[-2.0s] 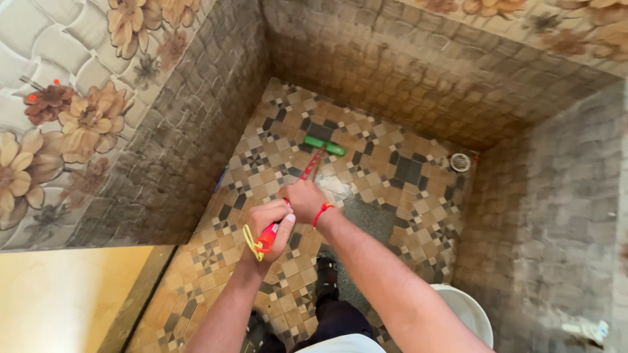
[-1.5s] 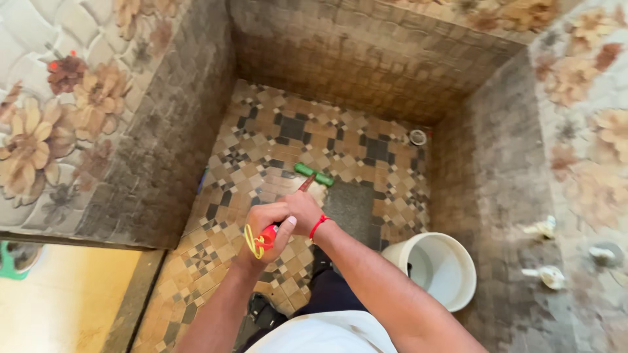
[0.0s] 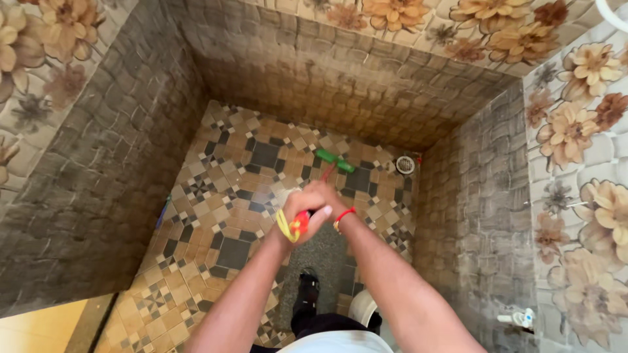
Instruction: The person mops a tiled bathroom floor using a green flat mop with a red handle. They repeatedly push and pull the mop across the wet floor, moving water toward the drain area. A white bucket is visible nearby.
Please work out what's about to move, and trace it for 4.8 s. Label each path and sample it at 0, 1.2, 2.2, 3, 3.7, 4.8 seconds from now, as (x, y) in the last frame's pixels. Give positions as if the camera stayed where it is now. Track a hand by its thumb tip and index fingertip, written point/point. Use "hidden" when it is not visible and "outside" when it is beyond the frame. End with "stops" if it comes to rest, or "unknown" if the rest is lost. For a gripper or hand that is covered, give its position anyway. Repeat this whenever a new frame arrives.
green flat mop with red handle: (325, 176) (274, 217) (243, 241) (286, 203) (171, 304) (319, 218)
left hand: (328, 212)/(316, 216) (230, 252)/(217, 256) (188, 278)/(175, 276) (234, 233)/(230, 234) outside (279, 247)/(269, 247)
right hand: (303, 205)/(308, 204) (244, 244)/(243, 233) (211, 263)/(207, 249) (259, 223)/(256, 209) (108, 345)/(118, 330) (287, 245)/(283, 238)

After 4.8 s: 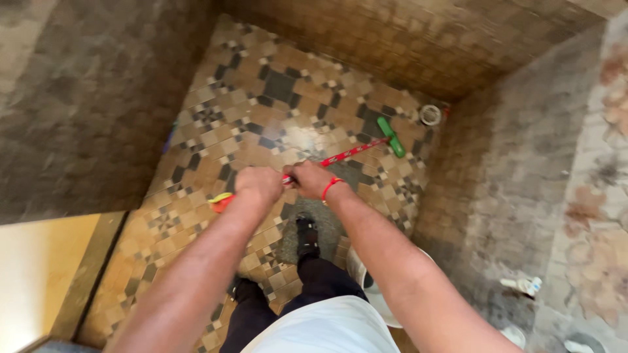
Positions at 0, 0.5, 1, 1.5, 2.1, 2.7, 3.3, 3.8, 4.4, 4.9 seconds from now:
green flat mop with red handle: (328, 162) (366, 160) (286, 193) (223, 235) (272, 195) (379, 86) (369, 97) (282, 164) (270, 169) (338, 93)
left hand: (282, 187)/(271, 186) (321, 188)/(315, 187) (218, 246)/(227, 220) (130, 278)/(147, 288) (211, 241)/(218, 244) (370, 108)/(355, 119) (348, 118)/(342, 129) (234, 206)/(236, 214) (220, 206)/(214, 216) (326, 123)/(313, 137)
right hand: (291, 186)/(287, 178) (334, 185)/(332, 178) (255, 210)/(255, 203) (190, 244)/(200, 237) (244, 217)/(251, 213) (345, 128)/(347, 124) (333, 135)/(337, 133) (257, 191)/(262, 185) (241, 193)/(249, 188) (308, 136)/(312, 136)

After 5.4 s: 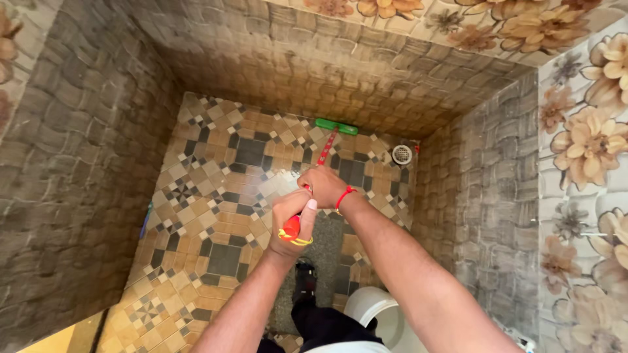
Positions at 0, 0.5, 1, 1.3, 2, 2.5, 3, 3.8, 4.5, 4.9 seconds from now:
green flat mop with red handle: (321, 161) (320, 171) (303, 241) (292, 277) (336, 234) (405, 152) (379, 185) (297, 280) (348, 185) (378, 148)
left hand: (312, 201)/(305, 212) (310, 216)/(301, 228) (261, 301)/(252, 307) (254, 351)/(240, 348) (306, 293)/(293, 296) (414, 185)/(399, 193) (381, 232)/(366, 238) outside (340, 233)/(322, 239) (382, 182)/(366, 190)
right hand: (306, 197)/(310, 194) (300, 204)/(305, 198) (269, 254)/(272, 247) (261, 284)/(264, 273) (297, 253)/(303, 248) (370, 182)/(368, 178) (347, 210)/(346, 205) (268, 292)/(270, 283) (320, 211)/(317, 205) (344, 178)/(343, 173)

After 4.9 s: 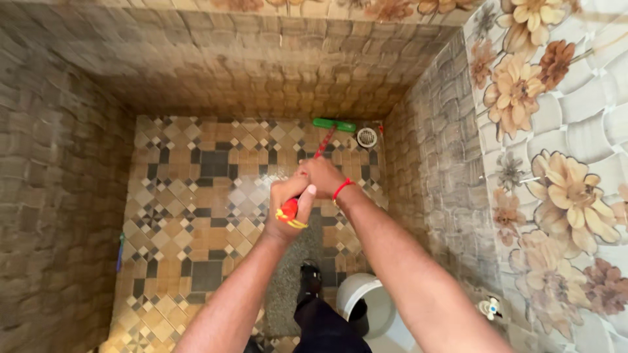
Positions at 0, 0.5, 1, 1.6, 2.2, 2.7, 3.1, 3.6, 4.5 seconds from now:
green flat mop with red handle: (319, 153) (300, 219) (277, 299) (301, 267) (353, 178) (338, 190) (299, 255) (269, 327) (274, 297)
left hand: (312, 188)/(301, 198) (280, 279)/(266, 286) outside (284, 348)/(268, 349) (359, 236)/(345, 238) (335, 243)/(327, 249) (277, 320)/(261, 324) outside outside
right hand: (300, 184)/(299, 179) (284, 241)/(281, 235) (263, 309)/(265, 300) (287, 284)/(286, 275) (333, 205)/(337, 204) (321, 216)/(320, 214) (280, 275)/(280, 267) (242, 323)/(242, 309) (248, 310)/(254, 302)

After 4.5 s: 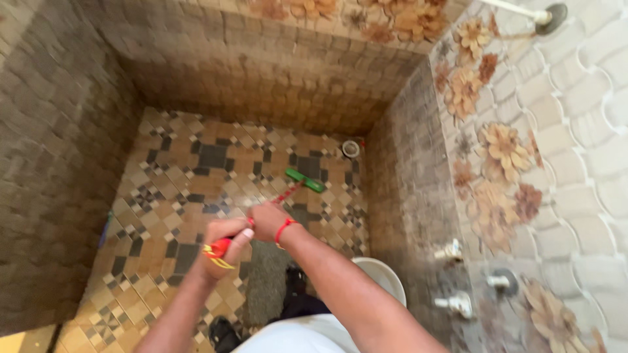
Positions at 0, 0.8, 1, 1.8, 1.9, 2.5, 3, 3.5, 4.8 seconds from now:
green flat mop with red handle: (279, 199) (281, 174) (246, 197) (110, 312) (111, 310) (157, 268) (221, 185) (259, 126) (210, 190)
left hand: (249, 233)/(249, 232) (240, 190)/(236, 203) (191, 225)/(194, 233) outside outside (110, 316)/(121, 309) (192, 212)/(195, 215) (262, 143)/(258, 149) (207, 231)/(197, 241)
right hand: (248, 228)/(253, 224) (250, 199)/(246, 190) (215, 226)/(209, 213) (87, 347)/(82, 325) (95, 345)/(91, 327) (159, 285)/(155, 274) (215, 213)/(210, 201) (258, 156)/(257, 153) (218, 223)/(215, 219)

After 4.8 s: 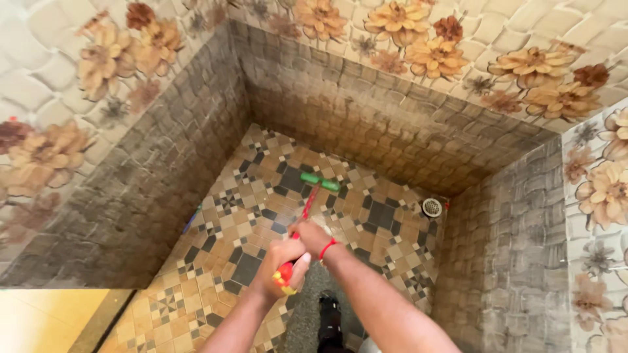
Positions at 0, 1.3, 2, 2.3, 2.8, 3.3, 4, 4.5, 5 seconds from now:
green flat mop with red handle: (305, 213) (300, 190) (326, 156) (329, 160) (322, 184) (318, 182) (321, 167) (285, 213) (246, 259)
left hand: (307, 259)/(295, 265) (297, 220)/(288, 225) (329, 179)/(326, 183) (333, 191)/(329, 195) (323, 218)/(313, 225) (320, 215)/(310, 221) (322, 194)/(314, 202) (249, 237)/(261, 238) (150, 273)/(152, 296)
right hand: (293, 242)/(291, 237) (286, 217)/(287, 212) (310, 185)/(311, 182) (312, 192)/(312, 188) (305, 212)/(306, 210) (304, 210)/(305, 208) (310, 196)/(312, 193) (264, 240)/(264, 225) (199, 283)/(202, 261)

